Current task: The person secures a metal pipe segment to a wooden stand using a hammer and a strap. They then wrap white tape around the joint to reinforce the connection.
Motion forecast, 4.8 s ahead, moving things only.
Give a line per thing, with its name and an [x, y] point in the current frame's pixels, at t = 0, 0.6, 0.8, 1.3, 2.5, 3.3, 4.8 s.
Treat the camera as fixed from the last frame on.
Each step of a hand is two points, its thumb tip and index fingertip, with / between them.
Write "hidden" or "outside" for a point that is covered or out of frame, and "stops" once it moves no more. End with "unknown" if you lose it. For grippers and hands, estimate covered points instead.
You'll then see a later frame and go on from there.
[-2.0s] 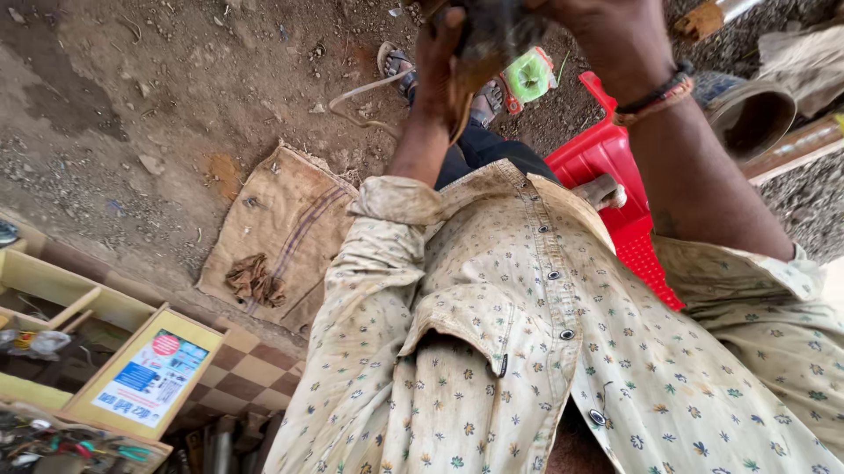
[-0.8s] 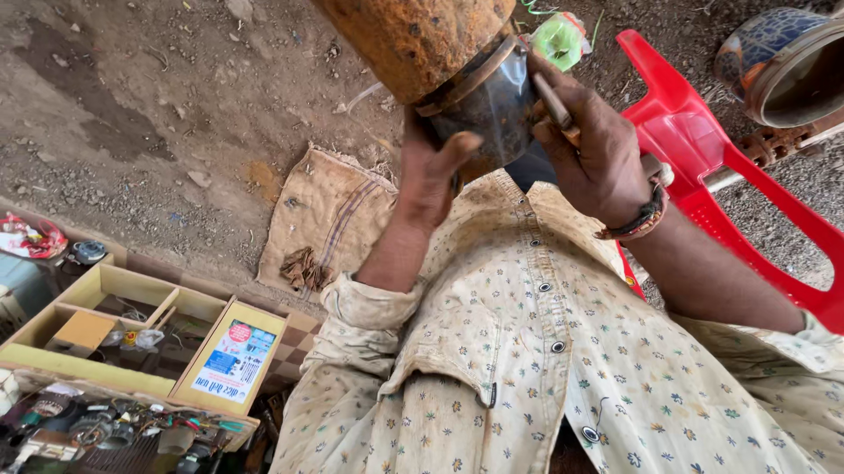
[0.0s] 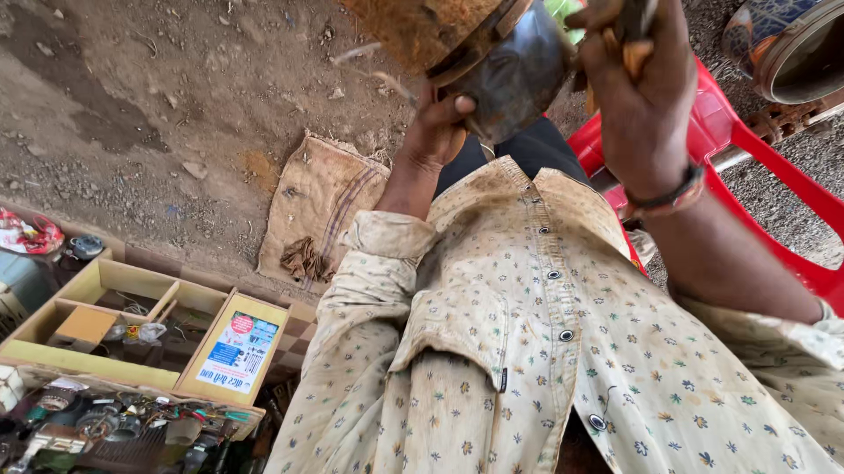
rusty metal pipe with shiny steel end: [446, 26] [441, 32] [429, 39] [428, 48] [394, 37] [389, 58] [448, 56]
orange-handled needle-nose pliers: [636, 39] [564, 26] [531, 44] [526, 67] [535, 71] [488, 55] [532, 65]
left hand: [472, 97]/[478, 43] [491, 85]/[422, 33] [471, 92]/[402, 41] [475, 98]/[399, 56] [442, 85]/[340, 58] [434, 103]/[347, 48] [500, 91]/[410, 22]
right hand: [579, 42]/[596, 21] [515, 70]/outside [494, 77]/[491, 34] [499, 80]/[486, 49] [499, 94]/[500, 68] [451, 75]/[462, 77] [490, 62]/[486, 37]

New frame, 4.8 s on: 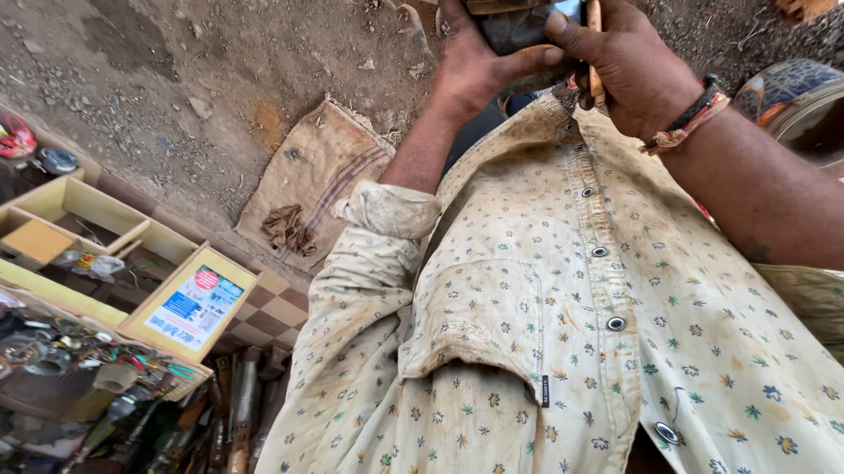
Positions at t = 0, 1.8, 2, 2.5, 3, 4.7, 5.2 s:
rusty metal pipe with shiny steel end: [517, 13] hidden [509, 36] outside outside [519, 69] [520, 64]
orange-handled needle-nose pliers: [595, 39] [626, 106] [650, 135] [657, 170] hidden hidden [682, 165]
right hand: [558, 25]/[557, 6] [603, 103]/[596, 90] [629, 116]/[625, 114] [652, 140]/[645, 143] [617, 93]/[622, 88] [552, 81]/[545, 34] [566, 91]/[550, 54]

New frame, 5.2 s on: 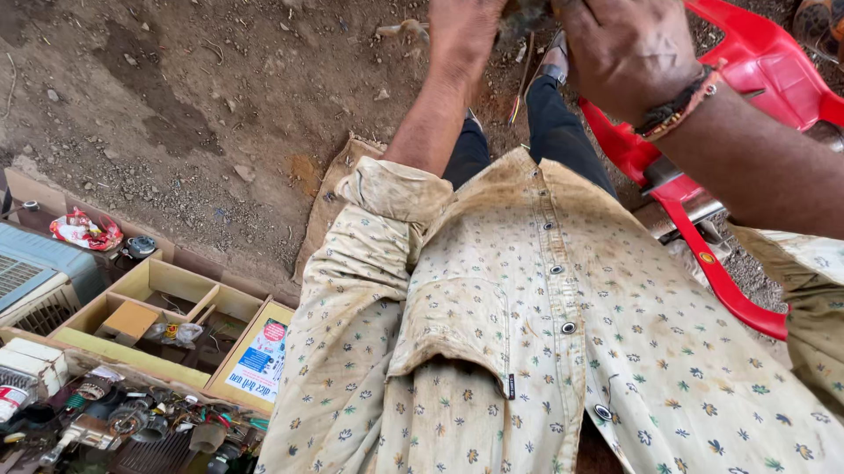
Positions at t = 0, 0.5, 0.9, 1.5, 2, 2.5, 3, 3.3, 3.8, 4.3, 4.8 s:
rusty metal pipe with shiny steel end: [525, 16] outside outside outside outside outside outside outside outside outside outside
right hand: [585, 32]/outside [570, 21]/outside [552, 28]/outside [577, 20]/outside [584, 28]/outside [581, 43]/outside [580, 30]/outside [578, 34]/outside outside outside outside

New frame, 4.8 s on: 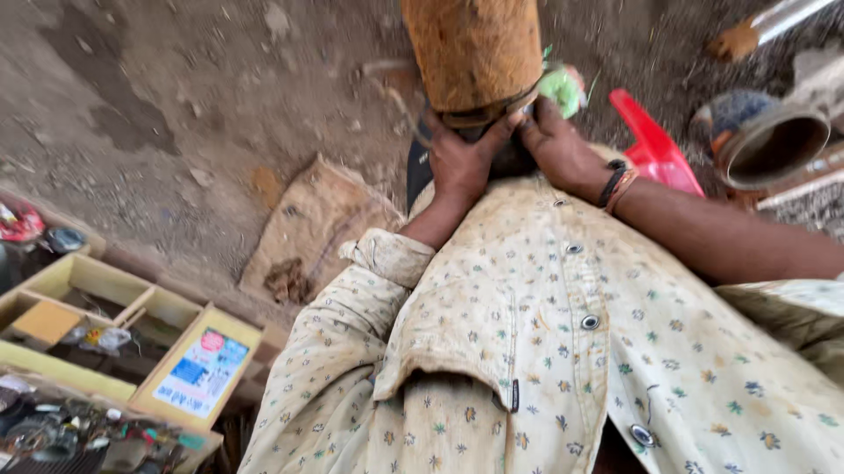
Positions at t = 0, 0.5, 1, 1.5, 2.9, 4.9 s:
rusty metal pipe with shiny steel end: [475, 53] [478, 61] [500, 62] [495, 58] [431, 48] [411, 44]
left hand: [517, 119]/[433, 99] [501, 117]/[458, 69] [517, 111]/[470, 79] [520, 126]/[468, 89] [475, 122]/[425, 83] [448, 125]/[399, 85]
right hand: [513, 115]/[522, 83] [514, 100]/[514, 73] [533, 105]/[536, 84] [525, 120]/[530, 89] [493, 98]/[475, 93] unknown

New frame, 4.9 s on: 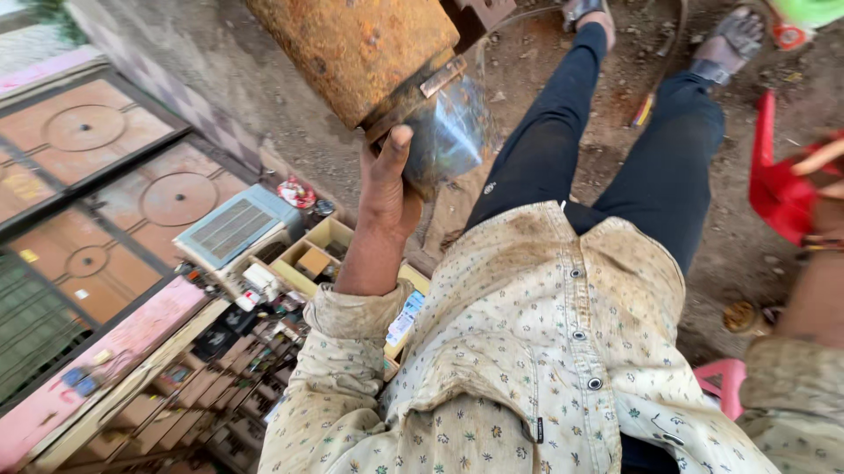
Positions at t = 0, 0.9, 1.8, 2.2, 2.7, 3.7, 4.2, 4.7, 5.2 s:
rusty metal pipe with shiny steel end: [369, 53] [460, 80] [469, 62] [475, 57] [476, 62] [480, 35] [459, 24] [463, 42] [460, 38]
orange-handled needle-nose pliers: hidden [545, 165] [547, 149] [533, 157] [559, 146] [552, 129] [551, 125] [554, 128] [556, 115]
left hand: [404, 138]/[397, 89] [490, 127]/[459, 79] [514, 116]/[456, 90] [513, 101]/[456, 77] [499, 123]/[478, 70] [505, 96]/[456, 58] [491, 82]/[471, 41] [490, 82]/[460, 36] [483, 76]/[458, 38]

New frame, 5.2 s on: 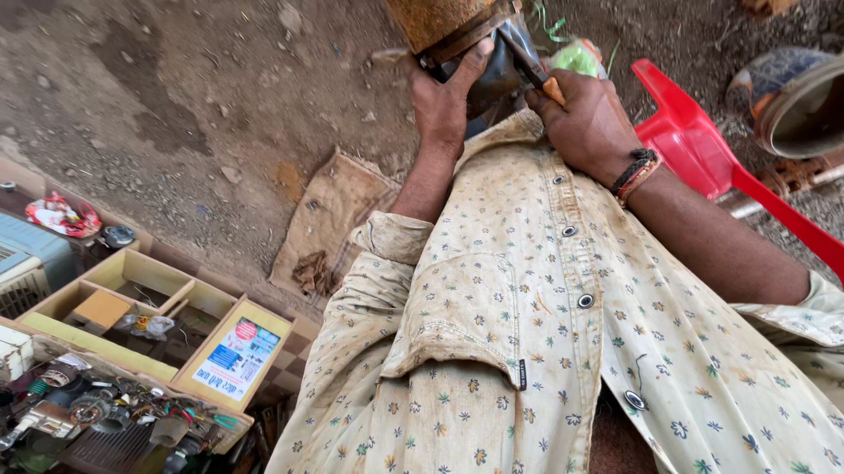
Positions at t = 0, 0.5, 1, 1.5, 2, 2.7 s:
rusty metal pipe with shiny steel end: [448, 21] [446, 14] [459, 20] [468, 23] [458, 30] [396, 10]
orange-handled needle-nose pliers: [543, 82] [569, 89] [574, 91] [624, 92] [637, 106] [645, 181]
left hand: [484, 48]/[427, 27] [482, 52]/[418, 8] [495, 61]/[448, 11] [450, 49]/[463, 9] [462, 50]/[483, 10] [414, 45]/[417, 16]
right hand: [532, 100]/[548, 102] [558, 105]/[571, 111] [562, 110]/[572, 94] [608, 110]/[615, 95] [620, 118]/[623, 110] [638, 165]/[632, 167]

